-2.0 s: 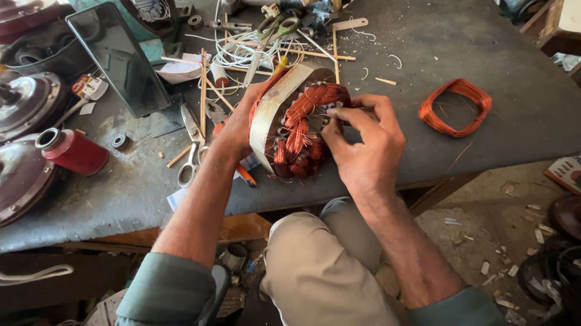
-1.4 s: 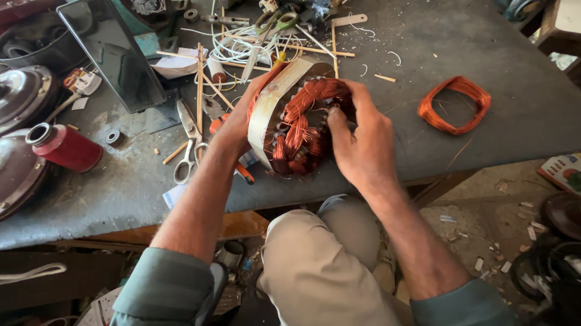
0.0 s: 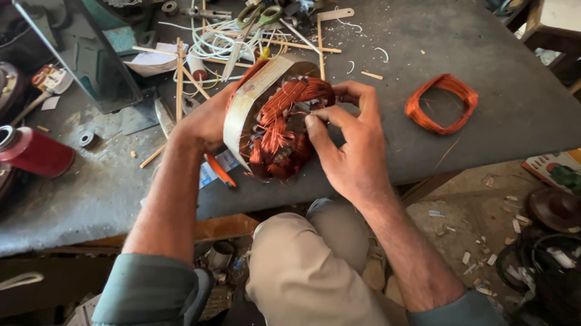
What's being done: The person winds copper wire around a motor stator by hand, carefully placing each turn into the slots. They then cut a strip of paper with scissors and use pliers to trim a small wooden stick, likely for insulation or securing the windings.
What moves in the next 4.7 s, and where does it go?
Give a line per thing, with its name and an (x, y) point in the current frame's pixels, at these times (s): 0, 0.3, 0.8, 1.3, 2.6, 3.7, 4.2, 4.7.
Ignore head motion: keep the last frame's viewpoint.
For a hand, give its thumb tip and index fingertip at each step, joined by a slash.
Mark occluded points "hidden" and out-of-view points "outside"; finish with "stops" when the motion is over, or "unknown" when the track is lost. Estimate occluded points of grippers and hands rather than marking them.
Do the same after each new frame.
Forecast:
left hand: (263, 117)/(268, 86) (267, 116)/(260, 78) (265, 110)/(260, 83) (268, 116)/(255, 78) (269, 105)/(264, 66) (269, 118)/(272, 83) (270, 115)/(280, 107) (273, 108)/(279, 96)
right hand: (310, 122)/(314, 113) (301, 139)/(307, 123) (302, 141)/(305, 128) (312, 122)/(318, 107) (318, 113)/(349, 87) (315, 129)/(326, 124) (302, 138)/(300, 118) (295, 150)/(299, 139)

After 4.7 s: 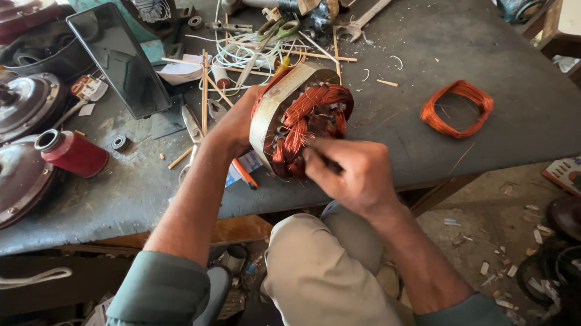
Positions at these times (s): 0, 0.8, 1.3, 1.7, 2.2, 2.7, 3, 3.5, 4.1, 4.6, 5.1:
left hand: (288, 114)/(293, 102) (285, 117)/(291, 103) (286, 128)/(288, 120) (282, 127)/(280, 116) (285, 122)/(293, 113) (283, 122)/(283, 120) (282, 119)/(280, 108) (288, 117)/(294, 120) (298, 109)/(298, 86) (290, 128)/(284, 77) (292, 120)/(293, 84)
right hand: (309, 152)/(313, 141) (330, 125)/(330, 132) (325, 131)/(331, 117) (330, 123)/(334, 113) (333, 125)/(332, 111) (338, 129)/(333, 116) (320, 140)/(317, 118) (314, 150)/(320, 141) (336, 115)/(339, 100) (331, 113)/(335, 102) (335, 118)/(338, 105)

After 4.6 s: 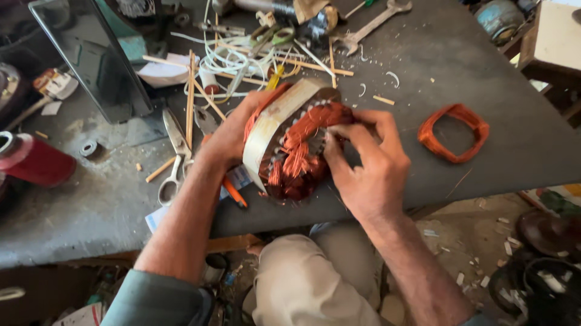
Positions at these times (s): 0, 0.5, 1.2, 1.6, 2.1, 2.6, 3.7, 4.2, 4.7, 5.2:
left hand: (283, 144)/(279, 91) (285, 136)/(287, 97) (291, 141)/(293, 92) (290, 124)/(293, 85) (282, 115)/(291, 83) (295, 121)/(308, 93) (294, 126)/(308, 98) (287, 123)/(292, 98) (284, 127)/(284, 103) (285, 135)/(283, 104)
right hand: (330, 138)/(337, 127) (335, 143)/(339, 130) (338, 139)/(361, 107) (339, 136)/(348, 120) (339, 132)/(348, 96) (336, 138)/(350, 99) (308, 178)/(316, 154) (307, 185)/(313, 166) (313, 179)/(316, 168) (328, 153)/(338, 137)

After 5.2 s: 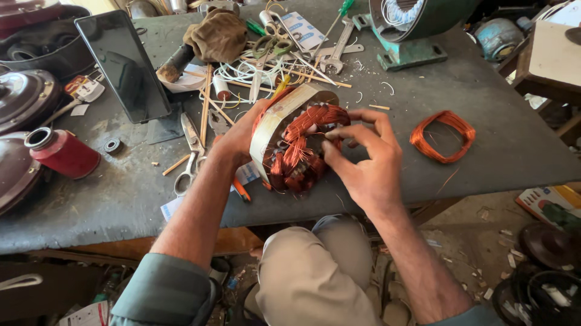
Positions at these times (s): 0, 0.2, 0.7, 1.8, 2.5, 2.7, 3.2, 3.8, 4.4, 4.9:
left hand: (286, 136)/(285, 109) (288, 140)/(284, 108) (294, 119)/(303, 87) (286, 115)/(298, 92) (286, 145)/(295, 88) (285, 133)/(292, 91) (284, 123)/(286, 99) (284, 124)/(289, 102) (278, 92)/(298, 94) (287, 127)/(285, 97)
right hand: (325, 147)/(334, 132) (330, 140)/(337, 129) (330, 140)/(338, 131) (331, 136)/(347, 109) (327, 144)/(335, 138) (330, 144)/(337, 134) (309, 166)/(315, 150) (326, 150)/(332, 134) (329, 140)/(336, 131) (333, 132)/(348, 107)

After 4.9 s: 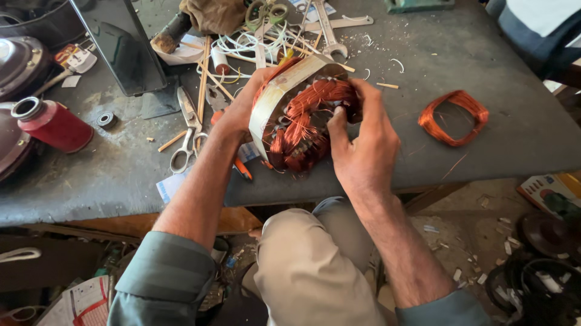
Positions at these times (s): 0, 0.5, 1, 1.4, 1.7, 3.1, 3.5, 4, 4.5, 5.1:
left hand: (289, 103)/(287, 71) (287, 81)/(302, 77) (285, 81)/(295, 70) (284, 84)/(290, 70) (272, 65)/(296, 68) (283, 76)/(296, 61) (294, 97)/(295, 59) (275, 65)/(300, 73) (277, 66)/(301, 72) (292, 89)/(301, 78)
right hand: (337, 108)/(355, 80) (336, 112)/(353, 88) (336, 116)/(350, 106) (336, 120)/(342, 107) (335, 113)/(352, 101) (311, 142)/(323, 125) (331, 122)/(337, 115) (329, 122)/(334, 107) (336, 121)/(337, 109) (338, 119)/(342, 108)

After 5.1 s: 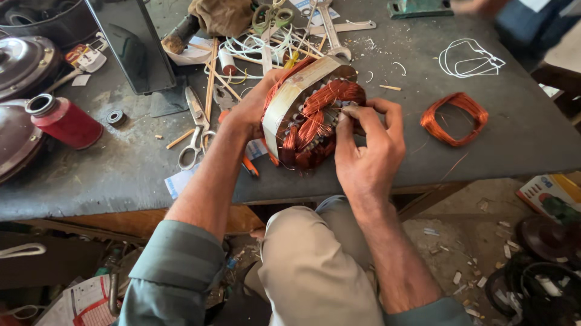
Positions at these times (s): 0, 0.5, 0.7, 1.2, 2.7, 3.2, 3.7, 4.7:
left hand: (298, 90)/(306, 80) (294, 69)/(317, 73) (291, 71)/(312, 75) (300, 85)/(312, 63) (292, 94)/(300, 61) (300, 103)/(301, 67) (286, 72)/(309, 71) (304, 103)/(313, 87)
right hand: (344, 118)/(349, 108) (337, 110)/(370, 75) (344, 108)/(363, 76) (347, 108)/(360, 85) (339, 112)/(359, 94) (342, 112)/(362, 88) (349, 113)/(367, 85) (349, 111)/(367, 89)

